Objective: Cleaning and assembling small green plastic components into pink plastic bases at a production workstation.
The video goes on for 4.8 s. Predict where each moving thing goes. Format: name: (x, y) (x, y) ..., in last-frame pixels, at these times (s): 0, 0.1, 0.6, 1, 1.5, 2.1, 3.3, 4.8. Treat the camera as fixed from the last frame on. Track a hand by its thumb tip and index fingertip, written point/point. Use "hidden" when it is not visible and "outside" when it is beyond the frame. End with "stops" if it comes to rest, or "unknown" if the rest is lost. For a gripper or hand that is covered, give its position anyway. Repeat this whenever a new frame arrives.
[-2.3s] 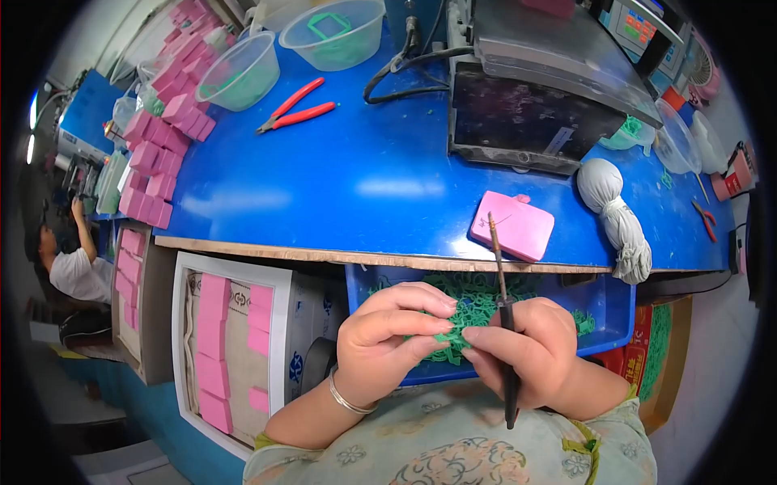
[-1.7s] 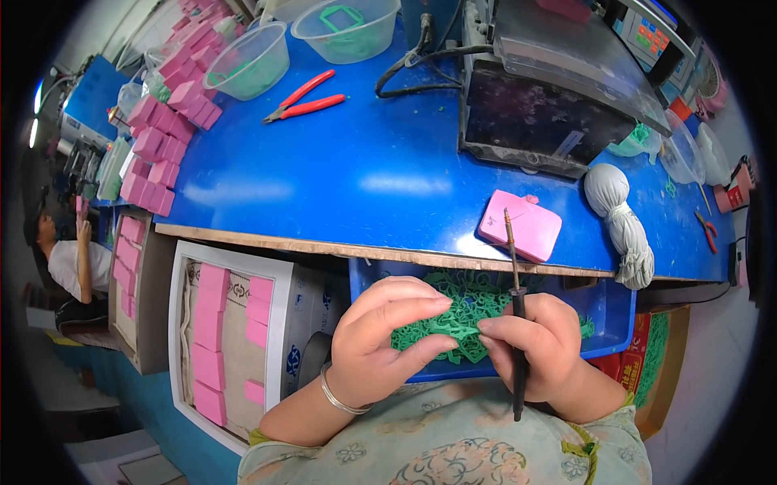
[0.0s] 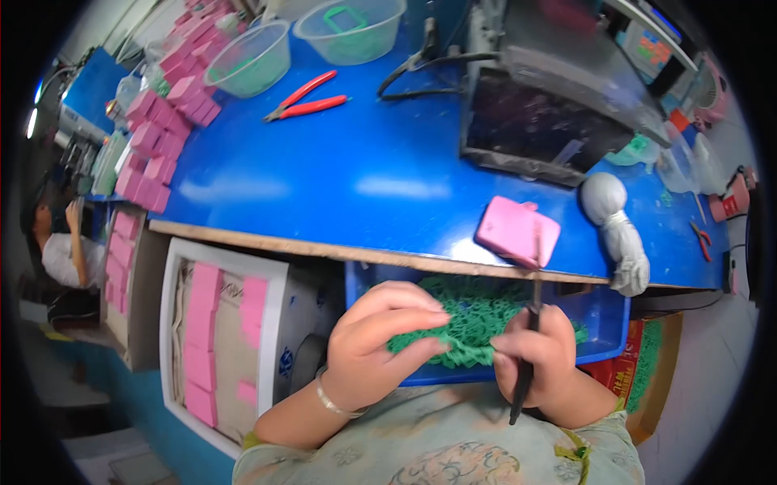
black-handled soldering iron: (533, 323) (665, 314) (711, 229) (703, 238) (694, 239) (703, 254) stops
small green plastic piece: (476, 353) (641, 316) hidden hidden hidden hidden hidden hidden
pink two-part mold block: (517, 233) (517, 233) (517, 233) (517, 233) (517, 233) (519, 262) (439, 328) (493, 342)
left hand: (443, 345)/(440, 319) (438, 345)/(431, 317) (428, 331)/(417, 314) (446, 321)/(435, 293) (446, 300)/(456, 292) (516, 301)/(518, 228) (377, 268)/(472, 298) (491, 333)/(484, 304)
right hand: (491, 353)/(505, 339) (640, 296)/(640, 296) (723, 218)/(719, 188) (703, 241)/(707, 242) (694, 243)/(699, 242) (575, 335)/(601, 288) (470, 307)/(462, 284) (501, 311)/(481, 289)

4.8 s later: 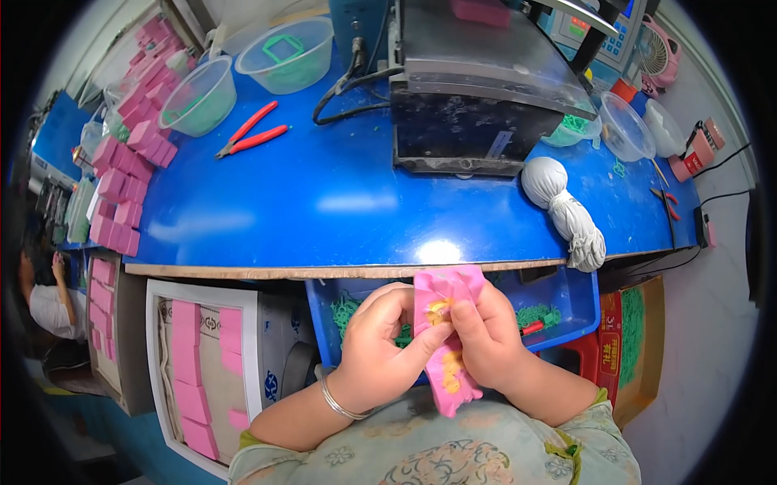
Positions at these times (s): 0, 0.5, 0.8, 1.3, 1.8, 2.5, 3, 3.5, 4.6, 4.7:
pink two-part mold block: (447, 337) (439, 324) (446, 332) (455, 347) (455, 339) (444, 326) (417, 312) (353, 232) (336, 212) (339, 224)
clear acrylic plate: (488, 58) (488, 58) (488, 58) (488, 58) (488, 58) (488, 58) (488, 58) (488, 58) (413, 339) (409, 337)
left hand: (446, 329)/(435, 303) (432, 293)/(447, 277) (440, 310)/(449, 286) (450, 338)/(451, 305) (443, 329)/(438, 304) (423, 333)/(435, 311) (404, 327)/(408, 327) (362, 273)/(335, 210) (363, 253)/(328, 176) (373, 271)/(320, 190)
right hand: (449, 307)/(428, 289) (449, 319)/(454, 280) (460, 322)/(454, 285) (469, 320)/(458, 304) (463, 326)/(458, 312) (441, 346)/(461, 315) (427, 344)/(442, 315) (567, 112)/(532, 144) (479, 383)/(429, 341) (475, 387)/(422, 346)

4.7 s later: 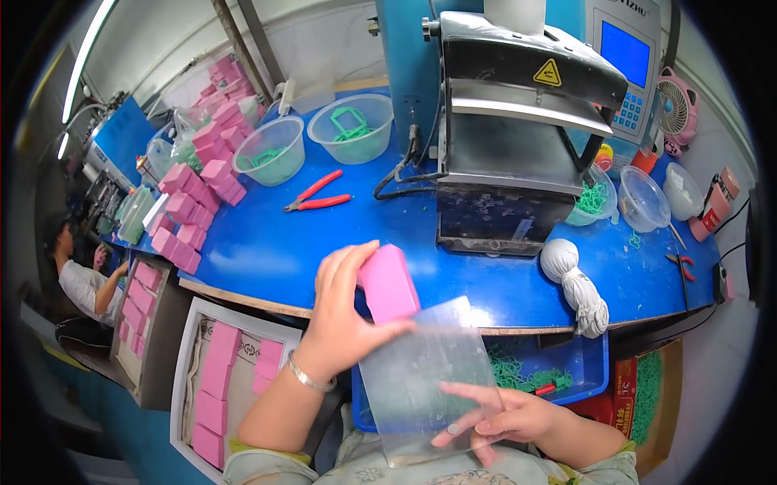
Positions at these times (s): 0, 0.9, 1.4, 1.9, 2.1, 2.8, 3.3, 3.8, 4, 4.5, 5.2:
pink two-part mold block: (388, 285) (480, 305) (540, 167) (521, 138) (516, 121) hidden hidden hidden hidden hidden hidden
pink two-part mold block: (511, 122) (511, 122) (376, 283) (378, 282) (378, 280) (394, 274) (400, 269) (317, 277) (194, 323) (260, 405) (260, 405)
pink two-part mold block: (256, 437) (256, 437) (256, 437) (256, 437) (256, 437) (256, 437) (256, 437) (256, 437) (256, 437) (256, 441) (380, 375)
clear acrylic plate: (431, 381) (476, 358) (528, 244) (527, 203) (520, 171) (511, 183) (508, 185) (505, 179) stops
left hand: (410, 325)/(377, 257) (389, 294)/(339, 246) (403, 306)/(366, 245) (397, 303)/(361, 245) (396, 303)/(362, 245) (391, 298)/(343, 241) (385, 292)/(338, 242) (333, 291)/(278, 250) (215, 318)/(169, 310) (260, 422)/(238, 408) (353, 399)/(399, 336)
right hand: (480, 427)/(441, 391) (535, 421)/(490, 373) (631, 308)/(556, 251) (627, 235)/(562, 194) (599, 197)/(569, 189) (578, 184)/(560, 229) (570, 186)/(553, 234) (576, 178)/(574, 221) (585, 172)/(579, 203) (598, 180)/(592, 203) (375, 408)/(409, 376)

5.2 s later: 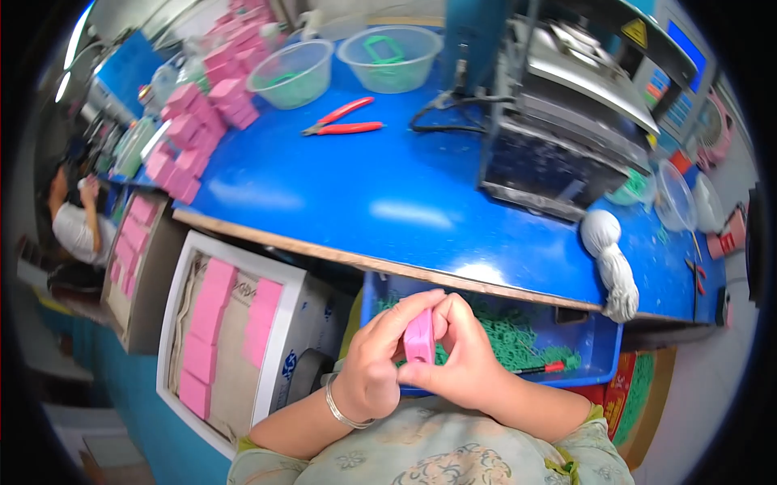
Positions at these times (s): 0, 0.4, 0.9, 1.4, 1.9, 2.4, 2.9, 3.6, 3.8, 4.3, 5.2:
pink two-part mold block: (419, 337) (436, 326) (455, 321) (404, 356) (418, 366) (408, 359) (412, 360) (420, 366) (422, 364) (412, 271) (420, 220)
small green branched plastic piece: hidden (433, 341) (430, 325) (402, 316) (410, 326) (419, 335) (428, 342) (430, 342) (428, 347) (490, 312) (470, 334)
left hand: (383, 367)/(429, 289) (434, 347)/(418, 285) (446, 360)/(426, 280) (374, 283)/(425, 316) (386, 302)/(432, 305) (382, 293)/(434, 311) (370, 294)/(431, 300) (380, 315)/(454, 315) (364, 296)/(456, 317) (433, 275)/(394, 223) (458, 337)/(469, 321)
right hand: (394, 372)/(433, 337) (442, 341)/(434, 329) (510, 300)/(468, 300) (449, 391)/(466, 349) (428, 405)/(409, 347) (446, 334)/(447, 324) (435, 345)/(440, 323) (450, 342)/(461, 300) (442, 354)/(446, 337) (521, 300)/(517, 297) (485, 326)/(493, 309)

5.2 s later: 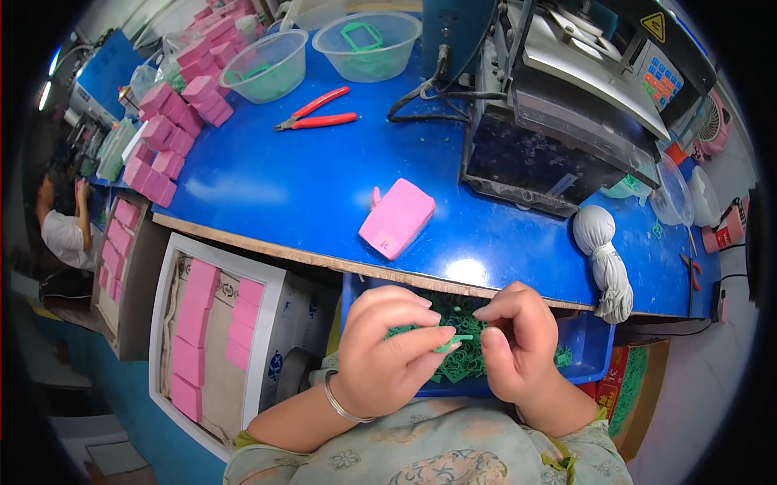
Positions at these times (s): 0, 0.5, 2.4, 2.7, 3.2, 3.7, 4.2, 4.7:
black-handled soldering iron: (691, 281) (691, 281) (691, 281) (691, 281) (691, 281) (696, 284) (700, 287) (569, 385)
small green branched plastic piece: (452, 342) (442, 345) (443, 339) (443, 339) (444, 348) (410, 342) (443, 341) (460, 340)
left hand: (439, 344)/(450, 330) (439, 355)/(437, 334) (436, 356)/(435, 329) (429, 346)/(427, 322) (433, 351)/(432, 322) (411, 337)/(408, 329) (440, 342)/(450, 330) (447, 344)/(465, 327)
right hand: (467, 333)/(476, 316) (447, 358)/(459, 344) (457, 338)/(458, 331) (462, 343)/(463, 333) (462, 353)/(469, 341) (692, 276)/(703, 271) (702, 294)/(705, 286) (544, 466)/(557, 431)

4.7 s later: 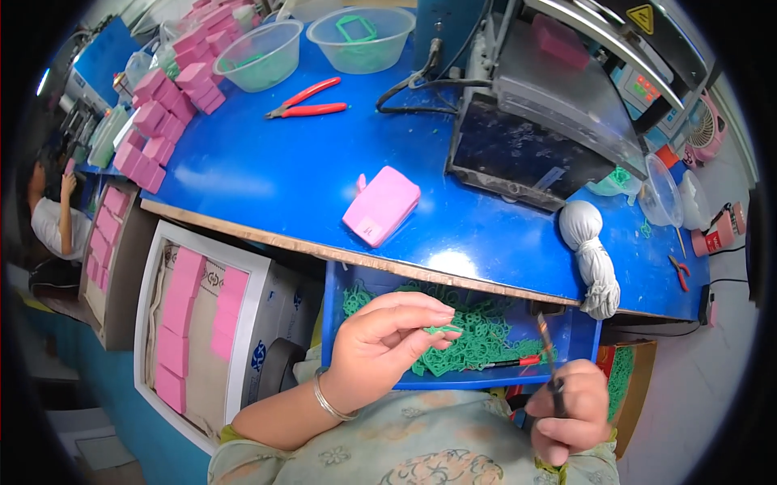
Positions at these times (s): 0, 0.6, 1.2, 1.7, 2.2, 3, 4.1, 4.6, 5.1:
black-handled soldering iron: (555, 378) (482, 378) (477, 378) (471, 391) (466, 390) (482, 386) (472, 402) (469, 400) (467, 398)
small green branched plastic piece: (443, 330) (435, 339) (430, 354) (433, 349) (436, 347) (433, 355) (433, 344) (433, 344) hidden
left hand: (430, 333)/(449, 317) (431, 345)/(440, 329) (435, 356)/(442, 345) (427, 349)/(440, 337) (429, 347)/(438, 333) (431, 355)/(438, 344) (423, 343)/(440, 334) (425, 343)/(439, 333) unknown
right hand: (531, 461)/(543, 424) (467, 434)/(483, 404) (464, 431)/(478, 398) (466, 442)/(486, 415) (460, 431)/(486, 413) (478, 411)/(501, 404) (465, 455)/(481, 428) stops

